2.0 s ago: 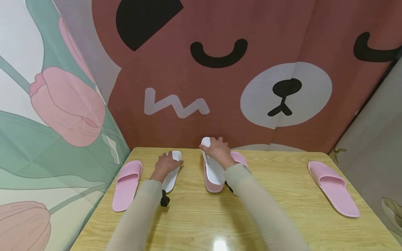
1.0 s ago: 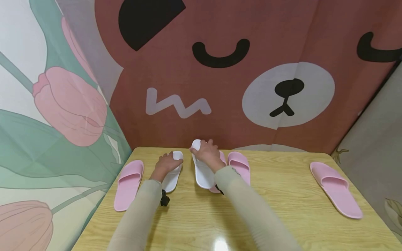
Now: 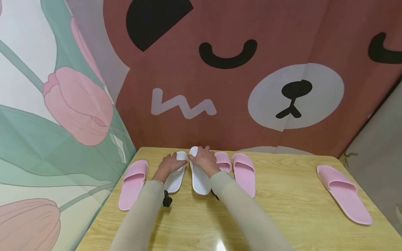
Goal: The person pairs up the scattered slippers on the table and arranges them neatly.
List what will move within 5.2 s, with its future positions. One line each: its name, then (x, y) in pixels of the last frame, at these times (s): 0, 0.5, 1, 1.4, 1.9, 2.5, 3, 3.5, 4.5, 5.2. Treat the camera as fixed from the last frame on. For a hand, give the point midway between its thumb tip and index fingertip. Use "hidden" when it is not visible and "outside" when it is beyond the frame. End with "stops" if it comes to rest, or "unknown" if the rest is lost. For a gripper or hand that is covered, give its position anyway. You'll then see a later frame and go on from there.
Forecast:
right hand: (196, 153) (195, 153) (194, 155) (193, 156) (192, 157) (193, 159) (194, 157) (198, 154) (202, 151) (210, 149)

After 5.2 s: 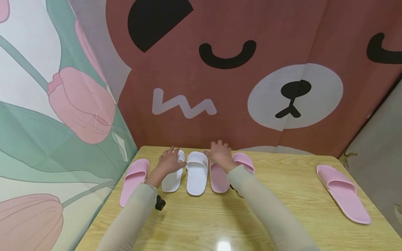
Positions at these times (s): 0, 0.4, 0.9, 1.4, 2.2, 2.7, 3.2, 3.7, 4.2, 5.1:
left hand: (184, 156) (182, 156) (181, 157) (177, 159) (171, 161) (168, 162) (165, 161) (163, 162) (160, 163) (156, 164)
right hand: (210, 148) (213, 147) (217, 148) (219, 148) (226, 149) (231, 150) (238, 152) (242, 153) (249, 156) (267, 160)

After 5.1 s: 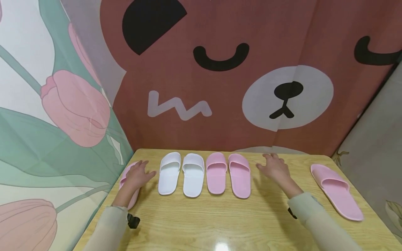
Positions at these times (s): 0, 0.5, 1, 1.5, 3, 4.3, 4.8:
left hand: (153, 167) (150, 168) (147, 169) (146, 170) (143, 170) stops
right hand: (262, 160) (269, 164) (277, 165) (284, 168) (307, 168) (323, 172) (323, 172)

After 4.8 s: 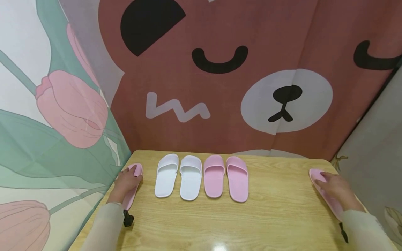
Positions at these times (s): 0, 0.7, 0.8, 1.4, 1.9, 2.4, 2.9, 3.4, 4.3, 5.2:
pink slipper: (128, 188) (128, 188) (128, 187) (129, 187) (128, 187) (129, 187) (127, 188) (129, 187) (133, 187) (137, 187)
pink slipper: (333, 195) (332, 195) (332, 196) (333, 195) (333, 195) (333, 196) (335, 196) (333, 196) (330, 194) (322, 192)
left hand: (138, 171) (139, 171) (139, 171) (139, 171) (139, 172) (138, 171) (136, 171) (139, 169) (142, 168) (145, 166)
right hand: (321, 176) (320, 175) (321, 175) (320, 175) (321, 175) (321, 177) (325, 176) (323, 176) (321, 173) (313, 171)

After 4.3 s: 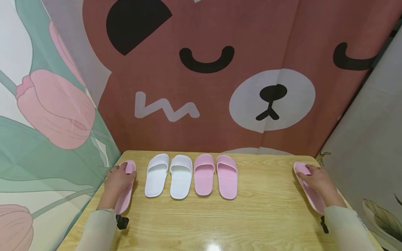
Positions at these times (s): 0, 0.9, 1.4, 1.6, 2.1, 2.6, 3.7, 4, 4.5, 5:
pink slipper: (122, 188) (126, 187) (130, 186) (132, 185) (136, 184) (143, 182) (154, 178) (158, 178) (166, 177) (174, 176)
pink slipper: (314, 188) (306, 186) (302, 186) (299, 185) (295, 185) (291, 185) (284, 182) (283, 181) (281, 181) (279, 179)
left hand: (131, 169) (134, 166) (138, 165) (140, 164) (144, 162) (150, 160) (161, 157) (166, 157) (174, 157) (183, 156)
right hand: (305, 169) (298, 167) (294, 166) (292, 166) (288, 166) (284, 165) (278, 163) (276, 162) (275, 161) (273, 161)

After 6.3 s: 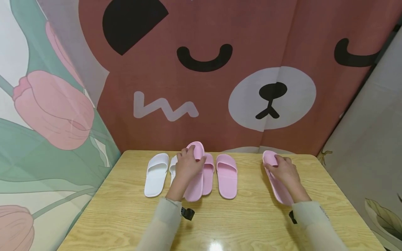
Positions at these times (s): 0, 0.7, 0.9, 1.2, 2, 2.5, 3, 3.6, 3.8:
pink slipper: (193, 172) (199, 172) (202, 172) (205, 172) (211, 173) (217, 173) (221, 174) (227, 175) (229, 175)
left hand: (201, 151) (207, 152) (209, 152) (212, 152) (220, 153) (226, 154) (231, 154) (236, 155) (238, 155)

